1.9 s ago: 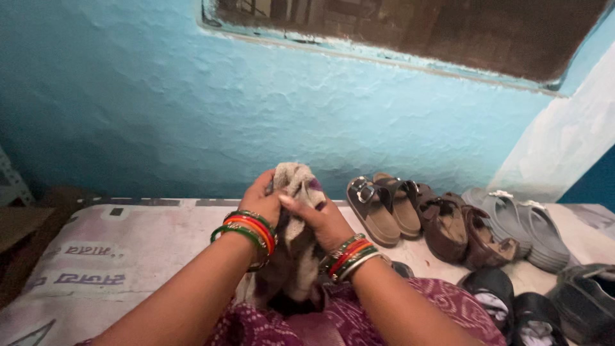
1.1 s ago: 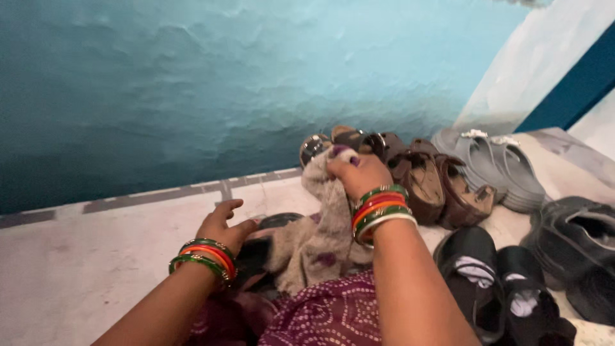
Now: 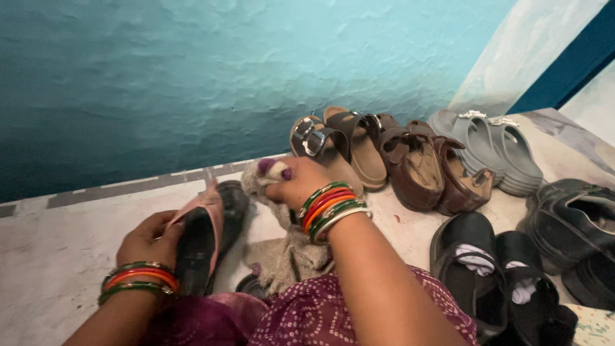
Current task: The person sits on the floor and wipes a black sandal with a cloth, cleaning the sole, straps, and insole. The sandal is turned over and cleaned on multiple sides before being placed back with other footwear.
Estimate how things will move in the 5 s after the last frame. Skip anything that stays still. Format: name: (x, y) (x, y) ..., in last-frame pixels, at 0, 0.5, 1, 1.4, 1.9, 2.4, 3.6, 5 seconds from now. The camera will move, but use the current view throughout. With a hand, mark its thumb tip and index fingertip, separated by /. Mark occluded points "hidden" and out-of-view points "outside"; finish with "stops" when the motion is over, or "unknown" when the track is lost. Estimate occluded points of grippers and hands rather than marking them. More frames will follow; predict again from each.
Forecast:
beige cloth with purple spots: (281, 235) (210, 194) (207, 208) (250, 234) (247, 233) (237, 235) (231, 246) (224, 236)
black sandal with pink straps: (207, 240) (153, 240) (161, 236) (122, 248) (94, 264) (85, 264) (64, 267) (80, 268)
left hand: (179, 223)/(176, 214) (124, 219)/(124, 206) (161, 207)/(160, 195) (95, 212)/(114, 214) (62, 207)/(119, 208) (53, 208)/(108, 208) (53, 210)/(101, 200) (55, 212)/(96, 209)
right hand: (268, 192)/(267, 177) (210, 201)/(216, 172) (212, 214)/(208, 176) (169, 254)/(140, 217) (160, 215)/(143, 176) (126, 235)/(115, 200) (133, 258)/(111, 230) (114, 237)/(101, 195)

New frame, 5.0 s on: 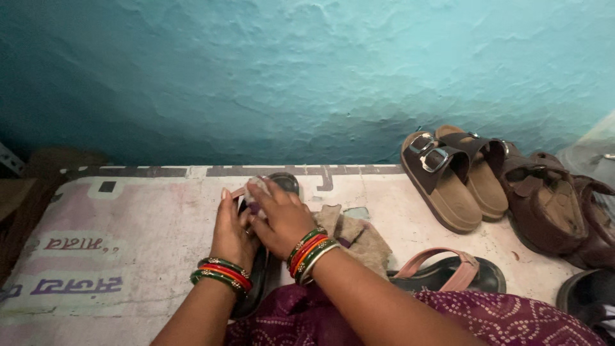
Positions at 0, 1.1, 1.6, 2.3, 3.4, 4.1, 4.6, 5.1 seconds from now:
beige cloth with purple spots: (346, 238) (355, 243) (353, 257) (356, 256) (370, 236) (336, 238) (347, 236) (345, 235)
black sandal with pink straps: (258, 244) (258, 242) (259, 239) (256, 246) (256, 232) (245, 231) (251, 224) (249, 226)
left hand: (223, 191)/(236, 193) (222, 189)/(233, 192) (220, 194)/(237, 194) (241, 204)/(230, 190) (232, 212)/(244, 202) (224, 207)/(245, 203) (230, 208)/(239, 200) (239, 212)/(246, 204)
right hand: (255, 221)/(251, 183) (266, 223)/(252, 192) (266, 281)/(268, 234) (272, 253)/(290, 230) (263, 202)/(277, 184) (243, 234)/(234, 209) (263, 248)/(250, 236) (261, 233)/(245, 215)

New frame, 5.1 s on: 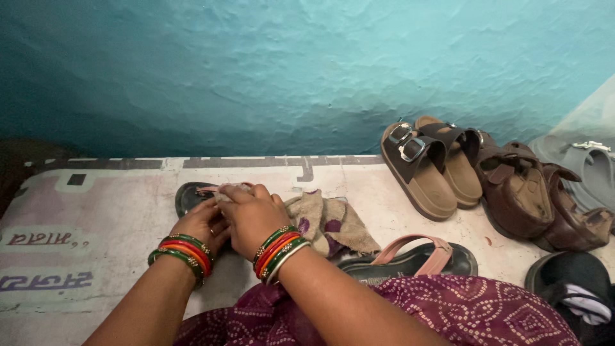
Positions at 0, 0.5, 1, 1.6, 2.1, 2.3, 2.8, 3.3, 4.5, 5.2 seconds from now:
beige cloth with purple spots: (319, 223) (326, 224) (322, 222) (331, 224) (348, 216) (336, 221) (329, 222) (323, 222) (329, 221) (318, 223)
black sandal with pink straps: (225, 215) (230, 213) (228, 216) (233, 214) (242, 219) (237, 218) (233, 208) (224, 211) (232, 211) (225, 209)
left hand: (214, 202)/(223, 194) (220, 211)/(223, 198) (212, 200)/(225, 198) (213, 208)/(224, 198) (236, 212)/(209, 203) (241, 221)/(210, 202) (234, 222)/(214, 193) (222, 224)/(213, 191) (217, 220)/(211, 187) (216, 222)/(212, 190)
right hand: (234, 221)/(219, 204) (250, 242)/(239, 238) (233, 224)/(225, 208) (257, 248)/(248, 245) (282, 214)/(273, 207) (259, 235)/(254, 208) (248, 247)/(239, 224) (232, 225)/(231, 203) (245, 235)/(226, 223) (226, 220)/(224, 203)

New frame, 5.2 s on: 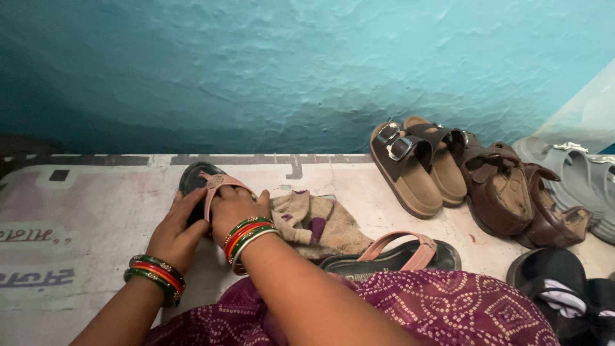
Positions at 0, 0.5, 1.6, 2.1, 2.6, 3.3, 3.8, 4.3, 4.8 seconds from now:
beige cloth with purple spots: (309, 223) (320, 228) (323, 234) (325, 240) (326, 239) (324, 249) (329, 248) (323, 242) (335, 242)
black sandal with pink straps: (215, 208) (221, 207) (224, 211) (233, 221) stops
left hand: (206, 221)/(202, 189) (208, 222)/(207, 188) (215, 237)/(211, 199) (216, 234)/(213, 198) (220, 234)/(208, 200) (221, 237)/(210, 202) (209, 222)/(205, 189) (213, 221)/(213, 189) (212, 222)/(213, 190)
right hand: (216, 219)/(214, 202) (224, 239)/(216, 216) (240, 253)/(223, 235) (256, 294)/(235, 279) (254, 263)/(241, 241) (258, 299)/(252, 287) (259, 263)/(250, 252) (251, 280)/(226, 265) (267, 270)/(254, 250)

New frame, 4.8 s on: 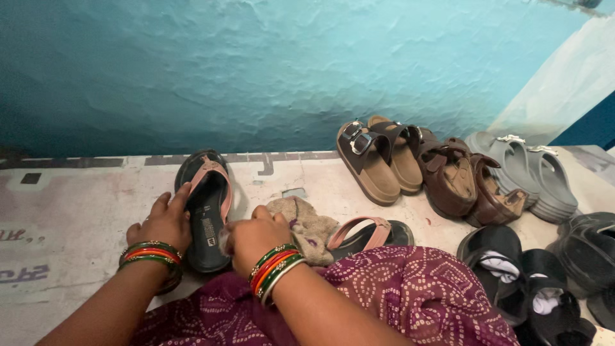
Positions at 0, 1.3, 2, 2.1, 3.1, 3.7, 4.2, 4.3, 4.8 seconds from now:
beige cloth with purple spots: (300, 227) (288, 227) (294, 227) (293, 227) (290, 225) (289, 230) (284, 233) (289, 231) (292, 231)
black sandal with pink straps: (206, 213) (174, 231) (175, 230) (176, 230) (171, 232) stops
left hand: (185, 216)/(185, 186) (187, 202)/(169, 183) (182, 203)/(163, 183) (184, 203)/(164, 183) (191, 200)/(170, 184) stops
right hand: (237, 255)/(225, 238) (215, 239)/(193, 222) (226, 218)/(215, 200) (221, 223)/(208, 206) (214, 212)/(214, 202) (219, 225)/(232, 202) (200, 239)/(201, 239) (218, 231)/(214, 227) (227, 219)/(222, 203)

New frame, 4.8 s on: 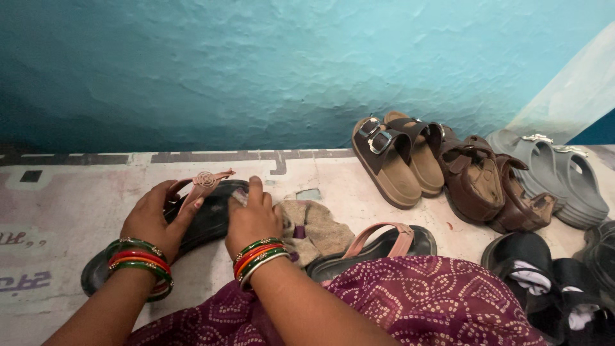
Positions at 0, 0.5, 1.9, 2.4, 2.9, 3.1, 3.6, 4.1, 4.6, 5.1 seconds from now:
beige cloth with purple spots: (307, 233) (294, 234) (302, 229) (299, 235) (310, 229) (307, 232) (297, 214) (247, 192) (284, 208) (282, 209)
black sandal with pink straps: (179, 236) (176, 237) (175, 234) (175, 237) (190, 225) (188, 233) (191, 210) (206, 197) (158, 187) (174, 183)
left hand: (198, 201)/(176, 184) (199, 201)/(174, 185) (202, 201)/(174, 192) (203, 202)/(174, 191) (181, 183)/(175, 196) (191, 187)/(186, 190) (182, 150)/(175, 154) (192, 159)/(193, 143) (171, 165)/(167, 143) (167, 171)/(167, 132)
right hand: (239, 220)/(233, 202) (198, 243)/(194, 238) (229, 208)/(228, 190) (222, 241)/(231, 209) (254, 209)/(264, 197) (254, 207)/(261, 198) (254, 162)/(252, 133) (244, 153)/(231, 112) (176, 168)/(142, 109) (208, 135)/(187, 102)

